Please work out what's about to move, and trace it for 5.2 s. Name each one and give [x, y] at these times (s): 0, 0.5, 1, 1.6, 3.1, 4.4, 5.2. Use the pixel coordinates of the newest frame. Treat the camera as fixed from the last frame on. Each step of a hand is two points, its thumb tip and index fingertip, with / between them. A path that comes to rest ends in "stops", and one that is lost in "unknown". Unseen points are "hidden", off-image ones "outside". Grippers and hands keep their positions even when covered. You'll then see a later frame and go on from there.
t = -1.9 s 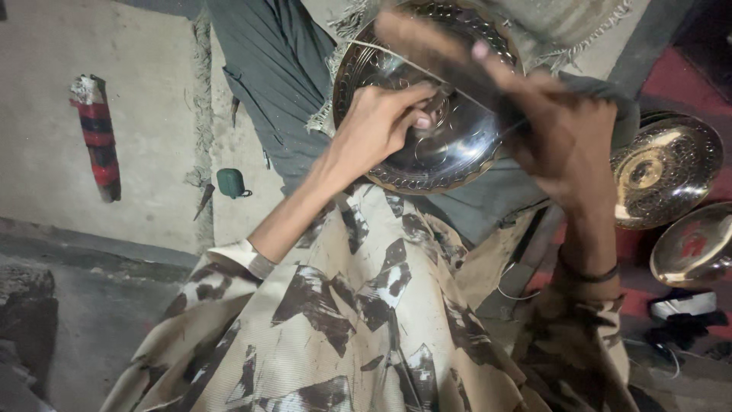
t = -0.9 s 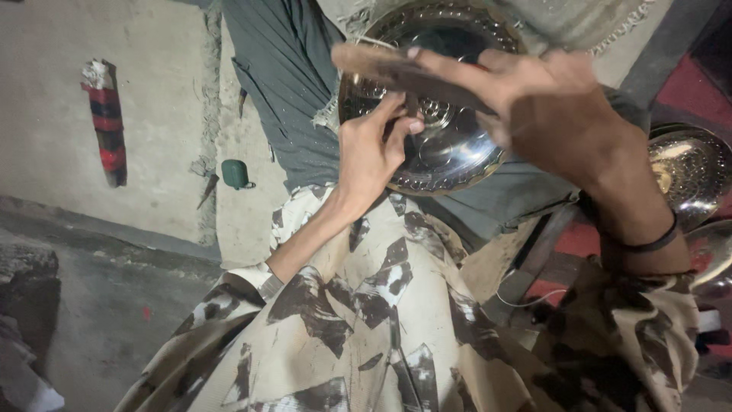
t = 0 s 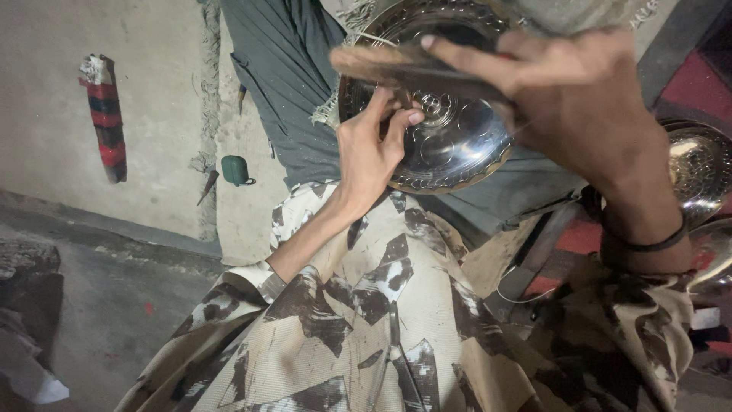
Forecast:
flat wooden mallet stick: [420, 71] [421, 49] [508, 50] [486, 99] [608, 99] [582, 134] [602, 144]
small metal punch: [404, 100] [421, 95] [444, 97] [459, 120] hidden hidden [445, 111]
left hand: [408, 109]/[404, 94] [413, 109]/[417, 93] [431, 112]/[439, 97] [438, 120]/[459, 111] outside [329, 17]/[326, 18] [443, 144]/[458, 108]
right hand: [488, 69]/[433, 27] [488, 99]/[450, 37] [510, 108]/[498, 44] [523, 151]/[522, 96] [533, 122]/[583, 118] [541, 161]/[575, 142] [533, 167]/[603, 162]

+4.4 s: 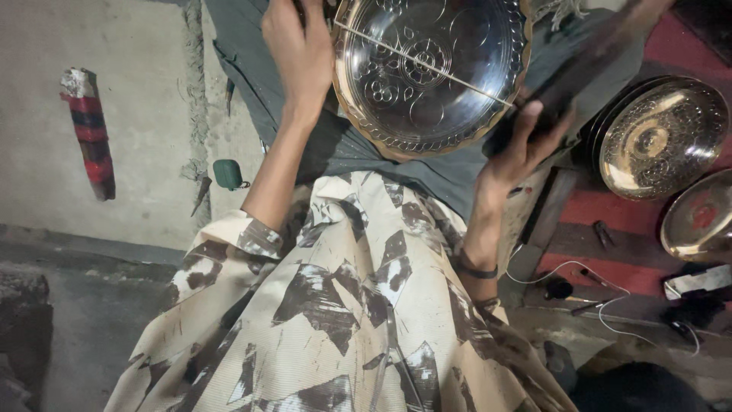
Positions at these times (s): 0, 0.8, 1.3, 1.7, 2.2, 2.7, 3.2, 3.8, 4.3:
flat wooden mallet stick: [578, 74] [598, 86] [537, 89] [559, 64] [484, 97] [466, 68] outside outside [457, 11]
small metal punch: hidden [440, 54] [437, 82] [436, 90] [434, 89] [405, 74] [382, 76] [400, 67] [407, 67]
left hand: outside [442, 89]/[453, 48] [416, 88]/[440, 68] [417, 95]/[442, 77] [413, 94]/[437, 81] [400, 91]/[405, 69] [386, 94]/[380, 66] [398, 85]/[398, 58] [399, 87]/[404, 61]
right hand: [540, 108]/[570, 87] [532, 119]/[601, 107] [514, 134]/[558, 99] [509, 135]/[549, 65] [513, 150]/[513, 88] [506, 104]/[490, 51] [483, 18]/outside [478, 30]/outside [501, 36]/[491, 15]

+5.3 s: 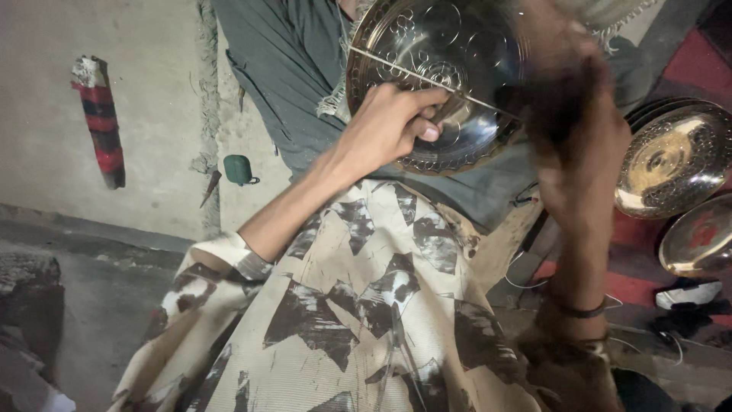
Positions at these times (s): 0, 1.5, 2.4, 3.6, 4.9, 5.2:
flat wooden mallet stick: [551, 71] [534, 87] [507, 93] [537, 165] [591, 143] [614, 119]
small metal punch: [450, 109] [425, 103] [455, 112] [469, 151] [430, 91] [417, 99]
left hand: [432, 126]/[448, 99] [428, 129]/[426, 92] [437, 132]/[454, 114] [445, 153]/[471, 147] [435, 118]/[437, 84] [426, 121]/[420, 91]
right hand: [526, 123]/[551, 63] [537, 117]/[572, 68] [544, 127]/[540, 71] [500, 185]/[549, 156] [547, 164]/[590, 141] [557, 138]/[600, 120]

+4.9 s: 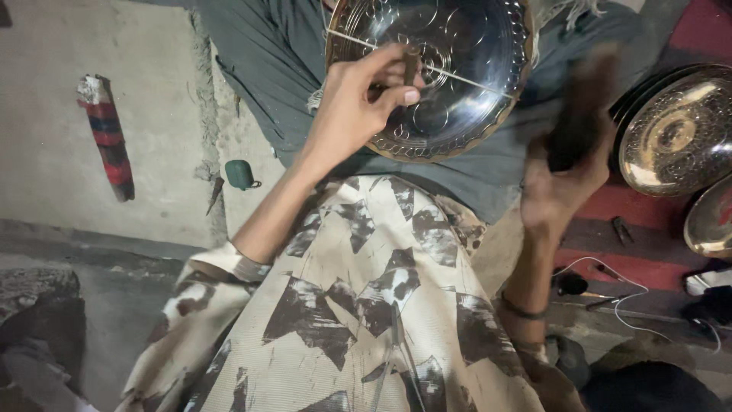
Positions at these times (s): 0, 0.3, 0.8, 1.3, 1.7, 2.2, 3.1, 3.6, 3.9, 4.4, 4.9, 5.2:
flat wooden mallet stick: [583, 109] [609, 85] [430, 51] [471, 19] [529, 56] [557, 112] [552, 119] [575, 90] [574, 119] [485, 129] [509, 52] [443, 58]
small metal punch: [411, 69] [400, 79] [399, 83] [417, 80] [444, 92] [457, 111] [454, 110] [425, 75] [440, 101] [439, 113] [420, 88] [397, 85]
left hand: [418, 95]/[417, 60] [411, 100]/[402, 70] [402, 99]/[397, 72] [412, 98]/[418, 69] [422, 109]/[445, 82] [433, 118]/[455, 106] [426, 114]/[447, 106] [417, 97]/[434, 62] [421, 114]/[450, 91] [416, 113]/[444, 110] [407, 103]/[425, 78] [395, 99]/[396, 71]
right hand: [540, 135]/[582, 107] [552, 111]/[594, 88] [506, 64]/[474, 14] [521, 79]/[487, 7] [528, 107]/[532, 62] [513, 156]/[568, 118] [504, 160]/[532, 115] [541, 138]/[593, 95] [516, 150]/[562, 123] [495, 165]/[527, 139] [512, 122]/[535, 94] [504, 89]/[513, 37]

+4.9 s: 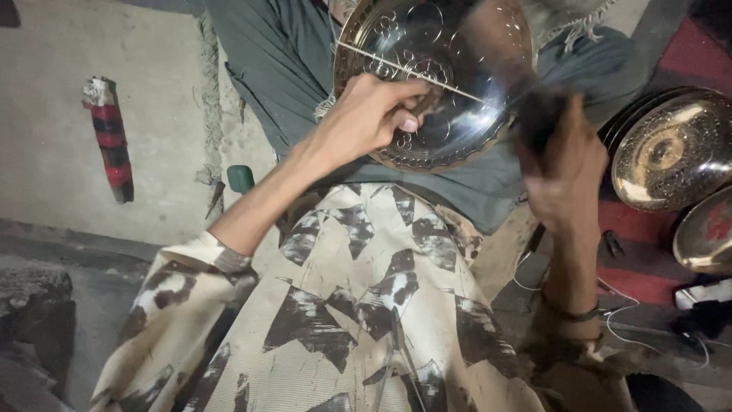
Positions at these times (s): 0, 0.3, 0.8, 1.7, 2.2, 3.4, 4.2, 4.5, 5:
flat wooden mallet stick: [512, 71] [450, 75] [425, 66] [422, 34] [483, 20] [487, 133] [599, 68] [504, 66] [426, 29]
small metal punch: [427, 102] [404, 98] [385, 102] [379, 102] [404, 91] [449, 126] [438, 102] [429, 98] [401, 92]
left hand: [414, 115]/[432, 93] [402, 111]/[404, 86] [390, 114]/[378, 88] [391, 113]/[378, 100] [407, 112]/[404, 82] [418, 120]/[456, 113] [425, 115]/[440, 90] [414, 116]/[423, 95] [402, 113]/[397, 85]
right hand: [514, 137]/[536, 111] [508, 106]/[517, 58] [496, 57]/[495, 34] [487, 47]/[479, 1] [513, 75]/[520, 17] [501, 172]/[525, 133] [539, 126]/[579, 76] [508, 130]/[528, 65] [480, 75]/[458, 1]

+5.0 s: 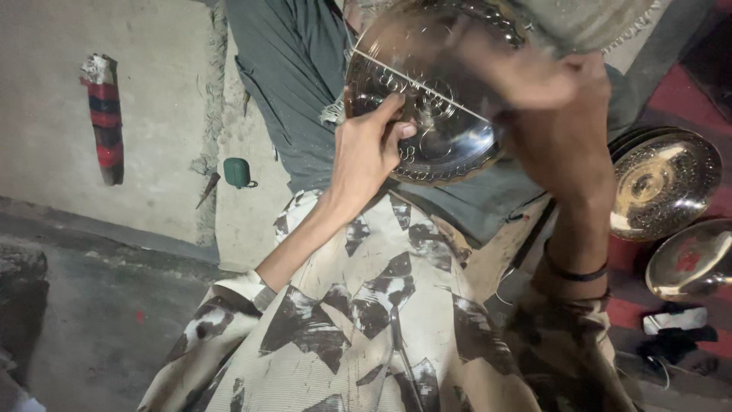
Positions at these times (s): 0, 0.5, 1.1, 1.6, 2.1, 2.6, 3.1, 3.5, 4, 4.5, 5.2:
flat wooden mallet stick: [440, 51] [471, 23] [451, 81] [606, 104] [581, 192] [587, 161] [563, 86] [514, 36] [463, 52] [428, 1] [422, 25]
small metal punch: [408, 106] [398, 108] [423, 109] [450, 121] [460, 144] [455, 130] [443, 110] [421, 101] [404, 102] [403, 106] [417, 102]
left hand: [407, 126]/[405, 99] [405, 119]/[396, 104] [415, 122]/[423, 97] [436, 130]/[467, 111] [432, 141]/[473, 136] [431, 132]/[458, 123] [428, 124]/[444, 103] [412, 119]/[421, 91] [409, 117]/[402, 101] [408, 117]/[403, 99] [414, 118]/[419, 96]
right hand: [486, 100]/[474, 31] [439, 42]/outside [501, 108]/[490, 52] [535, 158]/[596, 129] [520, 192]/[578, 196] [513, 184]/[566, 148] [533, 149]/[550, 100] [543, 111]/[524, 49] [499, 83]/[505, 17] [479, 62]/outside [514, 75]/[474, 16]

